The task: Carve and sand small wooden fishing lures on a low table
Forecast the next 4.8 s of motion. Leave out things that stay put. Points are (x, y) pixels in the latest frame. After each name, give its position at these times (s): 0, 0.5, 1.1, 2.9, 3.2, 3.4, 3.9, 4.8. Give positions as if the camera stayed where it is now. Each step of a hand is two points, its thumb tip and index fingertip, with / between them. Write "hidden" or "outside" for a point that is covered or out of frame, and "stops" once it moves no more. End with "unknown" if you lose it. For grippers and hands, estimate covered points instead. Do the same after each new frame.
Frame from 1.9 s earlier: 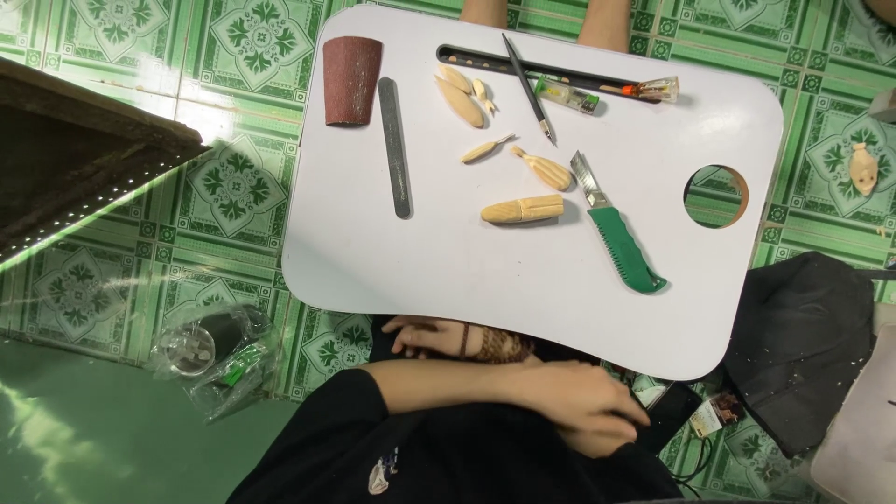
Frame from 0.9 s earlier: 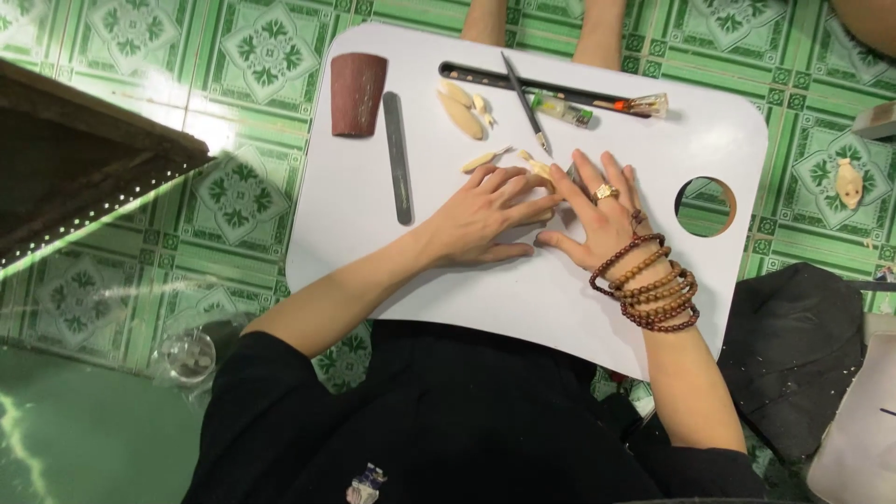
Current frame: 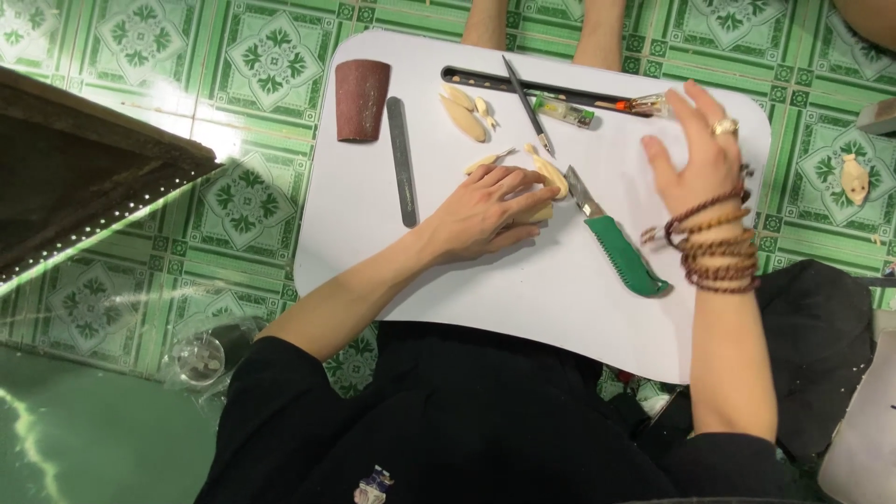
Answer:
small amber bottle with orange cap: (643, 105) (626, 121) (545, 239) hidden hidden (697, 415) (548, 209) (533, 218)
left hand: (539, 232)/(557, 191) (526, 208)/(540, 167) (526, 239)/(510, 233) (496, 178)/(473, 199) (499, 175)/(476, 194) (496, 177)/(473, 195) (512, 207)/(508, 207) (515, 202)/(500, 207)
right hand: (644, 143)/(665, 97) (627, 135)/(639, 121) (521, 257)/(513, 243) (756, 498)/(710, 483) unknown

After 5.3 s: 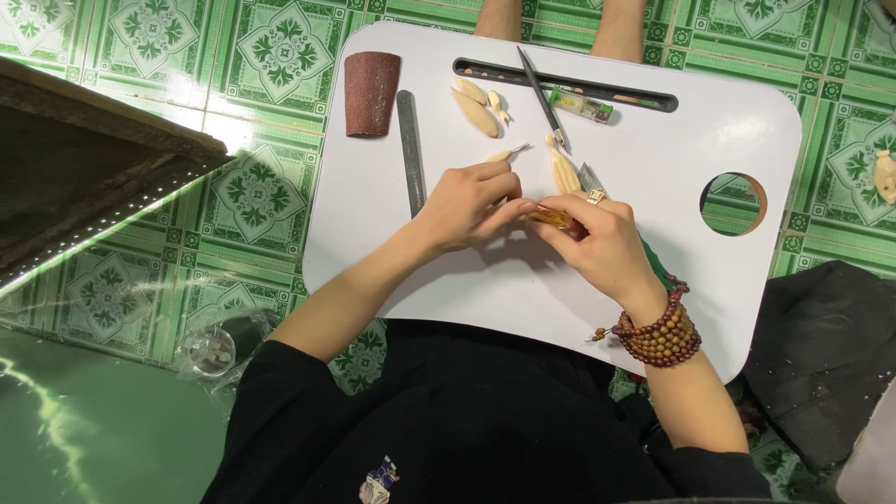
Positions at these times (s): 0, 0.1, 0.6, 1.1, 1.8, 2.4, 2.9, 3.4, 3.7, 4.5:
small amber bottle with orange cap: (554, 217) (554, 218) (553, 238) (553, 222) (658, 102) (647, 97) stops
rough pale wooden lure blank: (532, 211) (532, 211) (532, 211) (532, 211) (532, 211) (524, 212) (524, 204) (516, 184) (530, 186) (525, 181)
green utility knife: (647, 255) (647, 255) (647, 255) (647, 255) (647, 255) (647, 255) (647, 255) (621, 243) (599, 242) (559, 231)
left hand: (531, 203)/(513, 202) (530, 203)/(512, 206) (539, 234)/(529, 220) (531, 213)/(515, 214) (528, 227)/(518, 180) (508, 221)/(508, 197) (512, 216)/(516, 188) (521, 201)/(522, 176) (527, 202)/(526, 176) (529, 195)/(528, 172)
right hand: (536, 224)/(537, 214) (536, 225)/(539, 216) (551, 223)/(547, 249) (537, 228)/(537, 230) (653, 112)/(662, 97) (657, 109)/(654, 82) (660, 139)/(689, 79) (614, 264)/(639, 238) (602, 265)/(602, 228) (570, 251)/(569, 206)

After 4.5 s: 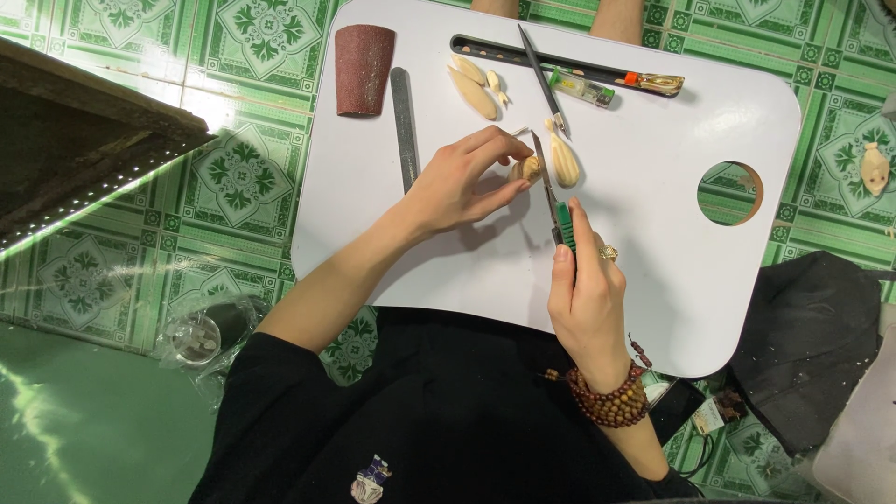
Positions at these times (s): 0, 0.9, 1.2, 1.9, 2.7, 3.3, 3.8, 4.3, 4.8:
green utility knife: (563, 221) (559, 225) (554, 225) (551, 216) (552, 227) (551, 222) (550, 235) (550, 221) (569, 230)
right hand: (570, 242)/(570, 195) (569, 250)/(571, 204) (566, 250)/(568, 206) (556, 240)/(572, 184) (554, 250)/(567, 200) (549, 247)/(565, 202) (552, 258)/(562, 215) (551, 240)/(558, 206) (558, 247)/(588, 189)

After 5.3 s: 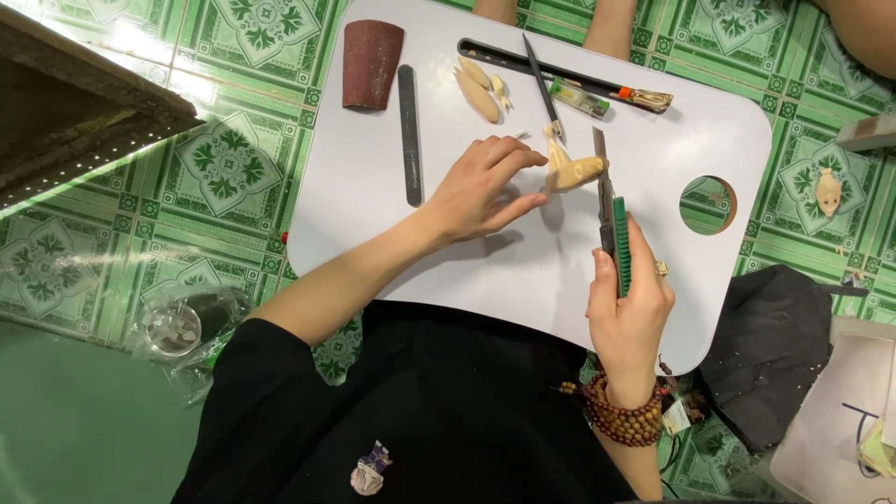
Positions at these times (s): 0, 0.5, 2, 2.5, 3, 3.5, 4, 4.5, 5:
rough pale wooden lure blank: (575, 174) (835, 185) (730, 242) (716, 249) (807, 241) (744, 248) stops
green utility knife: (616, 228) (851, 269) (725, 272) (709, 278) (771, 286) (726, 284) (728, 286) (731, 285) (724, 293)
left hand: (545, 194)/(542, 163) (532, 240)/(550, 192) (514, 238)/(530, 200) (513, 236)/(529, 199) (511, 237)/(527, 200) (518, 238)/(533, 201) (516, 240)/(532, 203) (527, 242)/(545, 211) (599, 282)/(622, 261)
right hand: (614, 255)/(630, 221) (825, 283)/(868, 258) (711, 275)/(728, 271) (696, 283)/(712, 281) (752, 286)/(787, 281) (720, 282)/(739, 279) (715, 286)/(732, 281) (722, 284)/(738, 284) (713, 296)/(739, 297)

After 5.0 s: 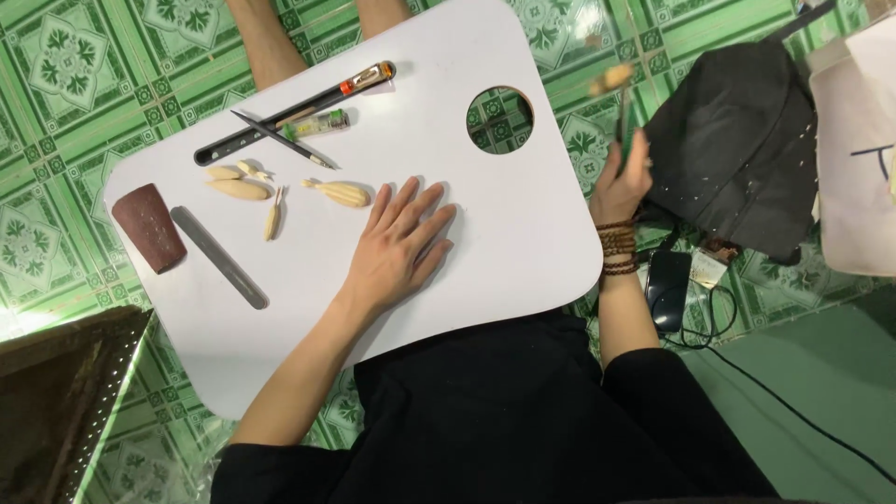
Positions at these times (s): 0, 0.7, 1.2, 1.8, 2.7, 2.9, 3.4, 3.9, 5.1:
rough pale wooden lure blank: (610, 80) (586, 108) (618, 86) (587, 114) (585, 91) (654, 34) (643, 46) (613, 80) (591, 194)
green utility knife: (623, 137) (605, 143) (633, 140) (602, 150) (601, 126) (658, 109) (642, 123) (614, 136) (629, 242)
left hand: (450, 241)/(454, 208) (448, 240)/(452, 206) (448, 241)/(452, 208) (447, 240)/(453, 206) (448, 242)/(454, 209) (449, 240)/(453, 208) (445, 239)/(449, 207) (445, 240)/(451, 208) (449, 281)/(422, 176)
right hand: (615, 147)/(639, 130) (595, 152)/(609, 136) (615, 155)/(643, 139) (593, 164)/(611, 147) (598, 148)/(607, 141) (637, 129)/(661, 109) (626, 134)/(652, 117) (608, 146)/(625, 129) (610, 241)/(656, 199)

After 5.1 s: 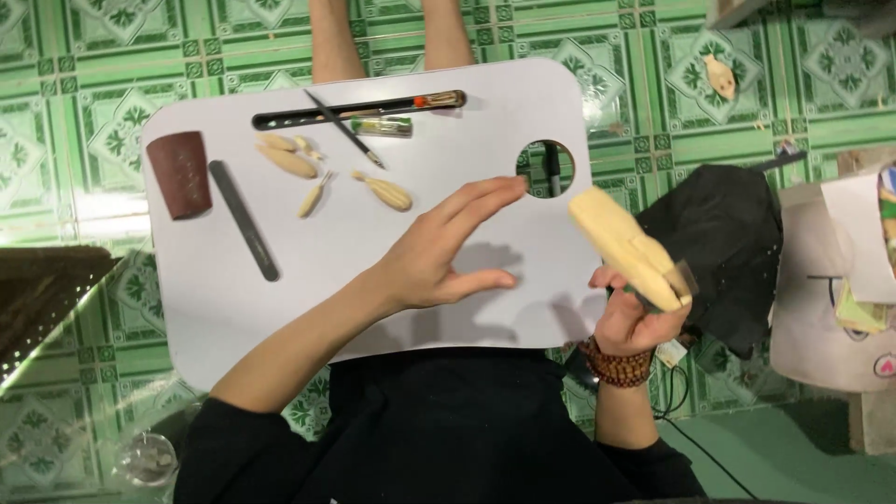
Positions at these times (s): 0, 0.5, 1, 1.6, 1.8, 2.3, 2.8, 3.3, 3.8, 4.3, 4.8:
rough pale wooden lure blank: (627, 249) (501, 256) (442, 251) (437, 270) (442, 266) (437, 249) (434, 224) (775, 125) (670, 146) (734, 148) (738, 177)
green utility knife: (652, 297) (548, 282) (502, 297) (495, 303) (502, 300) (487, 284) (496, 264) (740, 251) (661, 200) (694, 205) (688, 220)
left hand: (518, 287)/(524, 191) (500, 284)/(504, 249) (420, 247)/(454, 258) (432, 293)/(447, 262) (436, 285)/(454, 263) (441, 257)/(437, 256) (441, 230)/(432, 237) (424, 236)/(433, 212) (430, 239)/(436, 227) (436, 237)/(441, 229) (435, 239)/(439, 236)
right hand: (636, 292)/(683, 265) (542, 303)/(540, 275) (513, 328)/(512, 282) (500, 328)/(489, 279) (508, 325)/(496, 280) (486, 310)/(464, 293) (488, 274)/(480, 284) (713, 245)/(715, 223) (645, 204)/(650, 208) (671, 201)/(678, 191) (669, 209)/(667, 201)

